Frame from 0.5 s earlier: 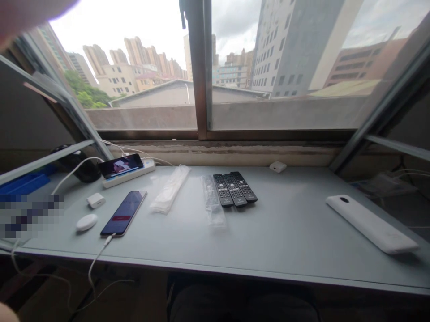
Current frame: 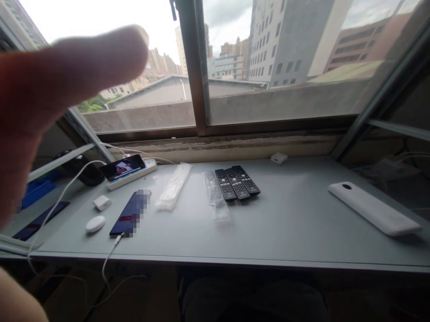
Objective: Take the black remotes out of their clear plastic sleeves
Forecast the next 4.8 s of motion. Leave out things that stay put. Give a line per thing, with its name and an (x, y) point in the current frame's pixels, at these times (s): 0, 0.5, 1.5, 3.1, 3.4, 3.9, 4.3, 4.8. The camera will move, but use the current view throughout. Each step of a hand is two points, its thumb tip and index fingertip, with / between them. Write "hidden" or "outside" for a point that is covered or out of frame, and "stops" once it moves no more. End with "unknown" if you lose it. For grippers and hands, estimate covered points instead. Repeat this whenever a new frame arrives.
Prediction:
black remote control: (214, 191) (214, 191) (201, 190) (231, 200) (229, 196) (233, 203) (234, 200) (229, 194)
clear plastic sleeve: (217, 199) (217, 199) (196, 202) (235, 206) (232, 200) (230, 198) (226, 189) (220, 180)

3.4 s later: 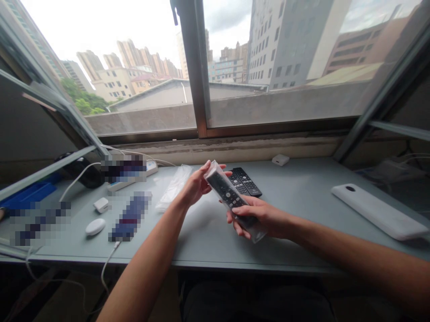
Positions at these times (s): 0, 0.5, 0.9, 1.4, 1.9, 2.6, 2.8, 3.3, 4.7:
black remote control: (231, 199) (236, 205) (236, 203) (231, 196) (239, 207) (240, 204) (240, 225) (240, 204) (249, 185)
clear plastic sleeve: (234, 202) (232, 200) (228, 191) (222, 182) (207, 170) (213, 176) (213, 192) (201, 184) (188, 189)
right hand: (233, 211)/(230, 215) (233, 213)/(225, 209) (233, 209)/(228, 213) (233, 208)/(231, 212) (232, 207)/(226, 209) (233, 208)/(221, 205) (238, 235)/(221, 236) (234, 205)/(221, 204) (249, 175)/(241, 181)

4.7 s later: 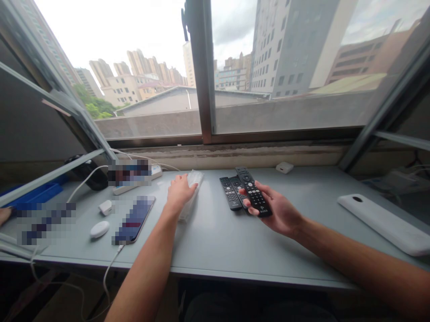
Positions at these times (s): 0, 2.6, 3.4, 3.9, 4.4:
black remote control: (253, 191) (261, 194) (264, 189) (259, 188) (256, 188)

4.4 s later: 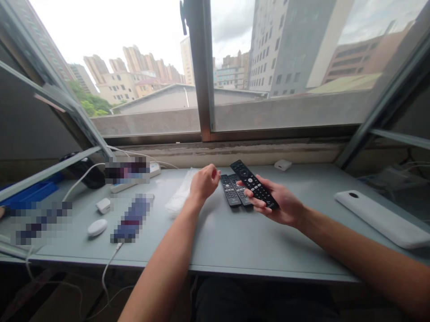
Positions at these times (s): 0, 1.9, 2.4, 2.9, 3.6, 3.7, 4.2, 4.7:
black remote control: (255, 185) (257, 179) (259, 183) (258, 179) (260, 172) (261, 171) (256, 181) (243, 179)
black remote control: (230, 191) (230, 191) (230, 191) (230, 191) (232, 197) (234, 199) (230, 201) (219, 200)
black remote control: (241, 192) (241, 192) (241, 192) (241, 192) (241, 192) (244, 195) (241, 198) (230, 195)
black remote control: (244, 179) (244, 179) (244, 179) (244, 179) (244, 179) (244, 179) (251, 193) (238, 196)
right hand: (253, 178)/(240, 182) (261, 173)/(252, 177) (255, 176)/(250, 175) (256, 175)/(252, 175) (256, 181)/(251, 168) (259, 175)/(257, 158) (250, 184)/(251, 174) (231, 205)/(227, 185)

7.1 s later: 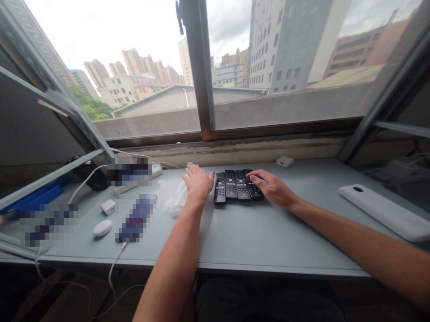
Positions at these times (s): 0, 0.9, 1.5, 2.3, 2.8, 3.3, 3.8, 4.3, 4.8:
clear plastic sleeve: (183, 195) (237, 162) (229, 168) (226, 169) (222, 166) (220, 165) (220, 166) (223, 165) (229, 165)
left hand: (211, 172)/(195, 165) (235, 157)/(233, 152) (212, 153)/(217, 152) (226, 159)/(230, 157) (225, 159)/(228, 161) (230, 161)/(232, 162) (233, 163)/(235, 163) (235, 163)/(236, 161) (248, 169)/(250, 165)
right hand: (251, 177)/(247, 178) (249, 181)/(247, 175) (255, 176)/(253, 183) (256, 176)/(253, 184) (255, 178)/(245, 175) (251, 180)/(244, 175) (249, 184)/(241, 178) (249, 186)/(242, 172) (246, 195)/(240, 172)

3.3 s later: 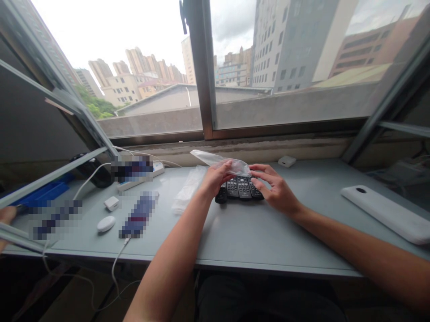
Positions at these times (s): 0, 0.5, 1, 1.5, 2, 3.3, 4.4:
clear plastic sleeve: (221, 163) (221, 163) (224, 163) (229, 164) (234, 165) (226, 170) (214, 164)
left hand: (231, 160)/(234, 161) (235, 162)/(237, 162) (236, 162)/(237, 160) (250, 168)/(251, 165) (241, 160)/(245, 158) (199, 157)/(205, 151) (217, 154)/(218, 154)
right hand: (253, 180)/(245, 174) (251, 183)/(243, 177) (250, 185)/(243, 171) (247, 194)/(241, 171) (246, 196)/(241, 169) (245, 202)/(236, 176) (255, 180)/(247, 174)

